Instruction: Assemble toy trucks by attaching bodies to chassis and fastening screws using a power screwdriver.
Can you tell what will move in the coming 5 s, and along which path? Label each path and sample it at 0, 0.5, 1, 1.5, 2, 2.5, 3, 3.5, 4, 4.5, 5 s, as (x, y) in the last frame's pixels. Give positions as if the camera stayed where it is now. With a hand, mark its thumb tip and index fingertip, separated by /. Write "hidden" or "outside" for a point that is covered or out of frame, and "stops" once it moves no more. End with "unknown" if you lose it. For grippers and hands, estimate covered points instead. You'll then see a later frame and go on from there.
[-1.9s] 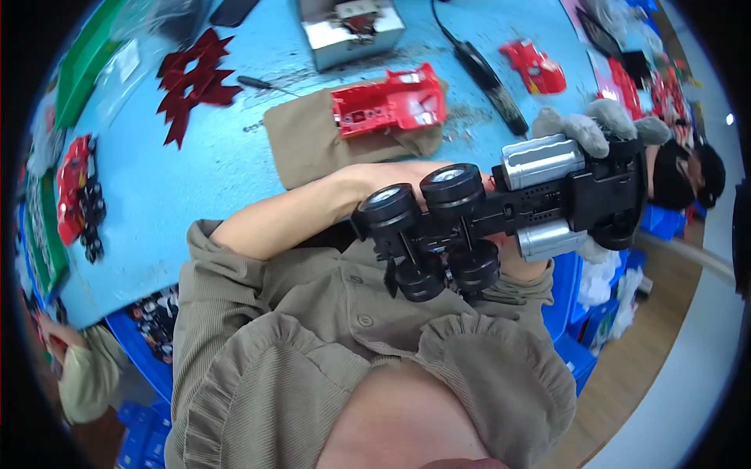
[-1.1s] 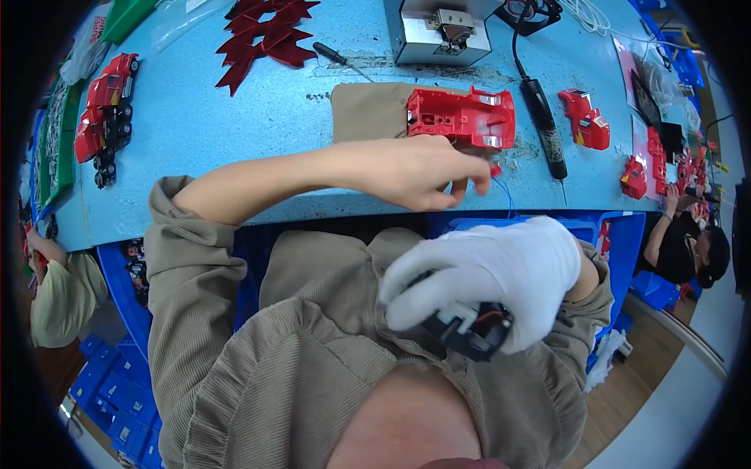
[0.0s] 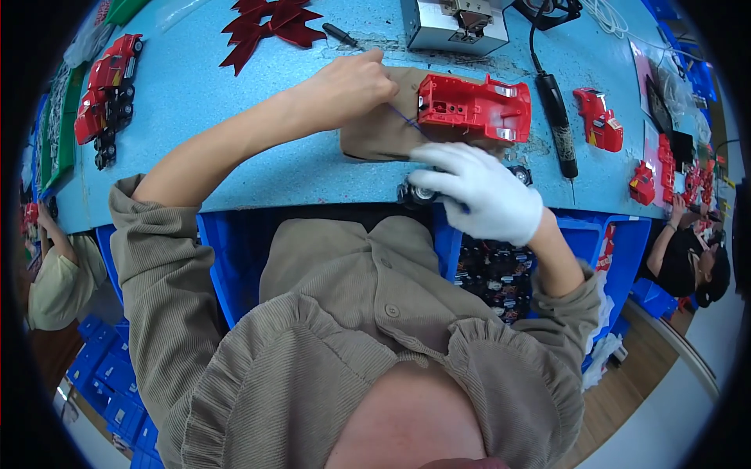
black toy truck chassis: (452, 188) (462, 176) stops
red toy truck body: (474, 108) (474, 108) (485, 112) (493, 111) (490, 109) (493, 113) (493, 112) (492, 113) (491, 112) (486, 104) (474, 100)
black power screwdriver: (557, 123) (557, 123) (568, 120) (643, 44) (584, 22) (678, 79) outside outside (653, 153) (565, 115) (513, 82)
left hand: (366, 95)/(372, 94) (440, 95)/(445, 93) (451, 103)/(452, 96) (453, 114)/(455, 106) (455, 108)/(455, 102) (458, 106)/(460, 101) (461, 109)/(461, 103) (459, 106)/(461, 103) (455, 105)/(458, 99) (457, 104)/(460, 97) (440, 119)/(462, 104)
right hand: (454, 200)/(421, 175) (500, 186)/(510, 157) (557, 124)/(568, 116) unknown

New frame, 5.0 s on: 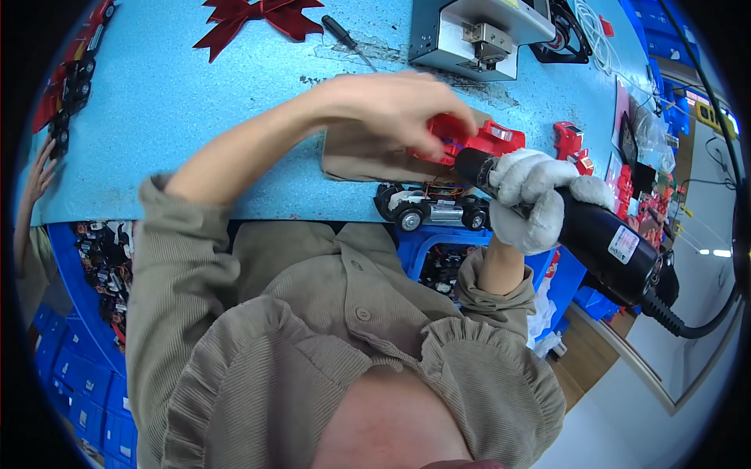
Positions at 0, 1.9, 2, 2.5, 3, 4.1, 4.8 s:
black toy truck chassis: (437, 209) (437, 209) (437, 209) (442, 225) (241, 198) (70, 86) (70, 86)
red toy truck body: (469, 138) (454, 156) (453, 165) (482, 274) (185, 203) hidden hidden
black power screwdriver: (563, 219) (646, 227) (625, 174) (511, 160) stops
red toy truck body: (571, 147) (571, 147) (571, 147) (571, 147) (571, 147) (576, 164) (509, 163)
left hand: (429, 149)/(452, 135) (430, 155)/(454, 111) (430, 163)/(455, 118) (436, 194)/(465, 141) (212, 176)/(225, 147) (107, 52)/(126, 17) (469, 169)/(514, 129)
right hand: (547, 197)/(589, 177) (639, 197)/(646, 195) (604, 160)/(619, 155) (475, 214)/(487, 200) (258, 252)/(238, 248) (575, 171)/(572, 170) (454, 234)/(451, 233)

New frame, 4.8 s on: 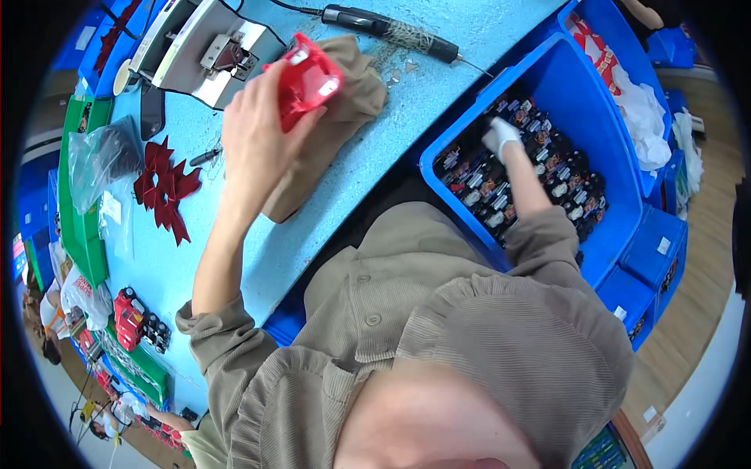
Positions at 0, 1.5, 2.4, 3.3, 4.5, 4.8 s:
black power screwdriver: (390, 32) (390, 32) outside outside (383, 16) (347, 41)
red toy truck body: (305, 80) (265, 130) (307, 96) (309, 98) (304, 96) (299, 94)
left hand: (302, 123)/(261, 76) (249, 186)/(246, 171) (278, 129)/(278, 119) stops
right hand: (457, 114)/(457, 114) (421, 107)/(409, 120) unknown

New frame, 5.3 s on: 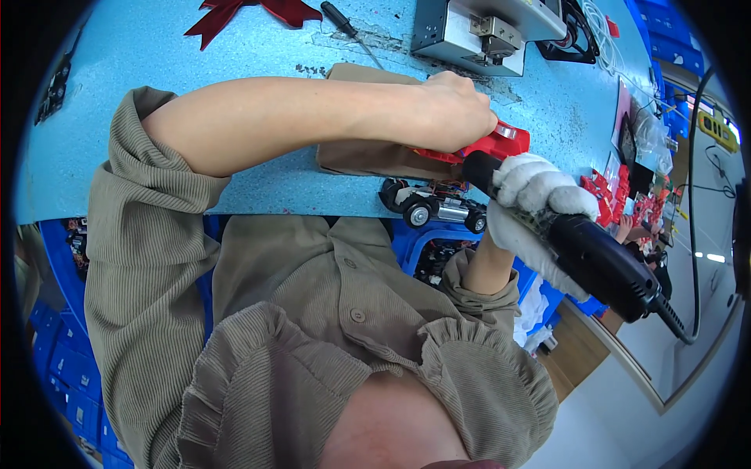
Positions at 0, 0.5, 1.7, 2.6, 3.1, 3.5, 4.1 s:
black power screwdriver: (561, 232) (578, 211) (589, 189) (589, 185) (581, 179) (573, 191) (519, 147)
red toy truck body: (476, 138) (463, 136) (464, 143) (464, 142) (459, 137) (457, 135) (484, 155)
right hand: (580, 310)/(565, 197) (600, 307)/(591, 192) (615, 269)/(599, 164) (615, 275)/(595, 153) (607, 267)/(581, 147) (577, 274)/(559, 145) (522, 146)/(515, 156)

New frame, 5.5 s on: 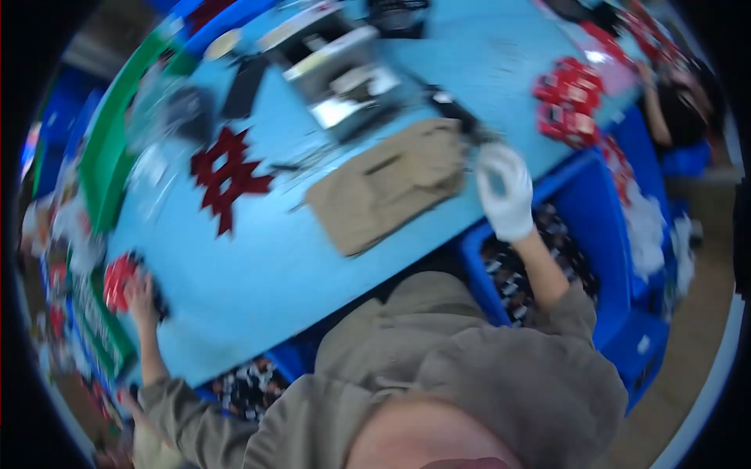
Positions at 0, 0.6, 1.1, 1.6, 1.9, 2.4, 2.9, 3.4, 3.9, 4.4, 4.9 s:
black power screwdriver: (458, 115) (458, 115) (458, 115) (458, 115) (458, 115) (458, 115) (458, 115) (458, 115) (458, 115) (499, 97) outside
red toy truck body: (567, 123) (520, 110) (498, 103) (406, 155) (399, 151) (408, 160) (408, 160) (408, 160) (408, 160) (420, 156) (428, 153)
black toy truck chassis: hidden hidden hidden hidden hidden hidden (494, 245) (432, 240) (434, 227) stops
left hand: (144, 296)/(145, 275) (160, 272)/(148, 252) (437, 197)/(426, 139) (399, 182)/(378, 138) (397, 177)/(378, 133) (405, 191)/(395, 144) (461, 248)/(465, 235) (344, 235)/(344, 230) (373, 184)/(365, 175) (386, 173)/(384, 164) (394, 169)/(392, 163)
right hand: (486, 170)/(488, 161) (549, 73)/(553, 69) (510, 130)/(528, 110) (531, 263)/(550, 268) (546, 283)/(567, 291) (553, 321)/(567, 319) (506, 248)/(492, 225) (444, 244)/(412, 216) (491, 192)/(488, 152) (483, 98)/(484, 77) outside

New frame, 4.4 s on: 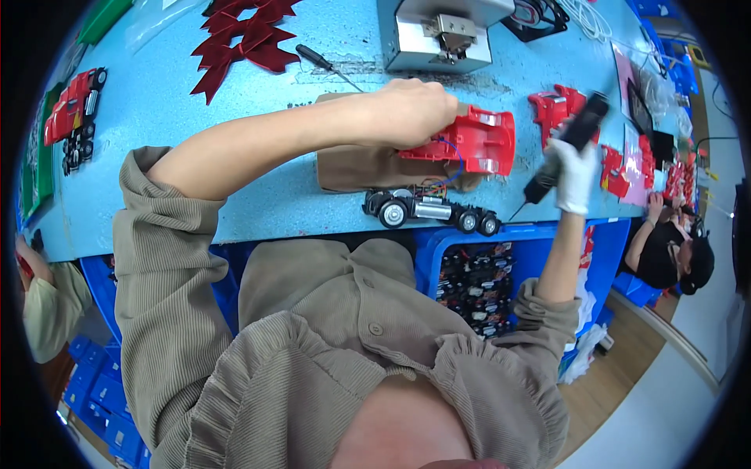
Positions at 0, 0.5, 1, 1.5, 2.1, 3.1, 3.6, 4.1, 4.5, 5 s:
black power screwdriver: (567, 149) (602, 27) (595, 97) (556, 184) (532, 195) (582, 56) (562, 139) (520, 142) (568, 140) (519, 157)
red toy truck body: (469, 141) (479, 145) (475, 144) (481, 137) (485, 138) (455, 141) (447, 138) (440, 136) (457, 136) (460, 142)
left hand: (427, 132)/(430, 123) (436, 134)/(437, 127) (436, 135)/(436, 127) (445, 145)/(443, 132) (449, 144)/(451, 134) (419, 159)/(426, 108) unknown
right hand: (553, 138)/(565, 123) (674, 71)/outside (664, 155)/(608, 63) (612, 268)/(577, 152) (587, 299)/(553, 158) (675, 121)/(591, 20) (627, 221)/(576, 104) (551, 231)/(508, 97) (554, 112)/(559, 125) (482, 225)/(490, 211)

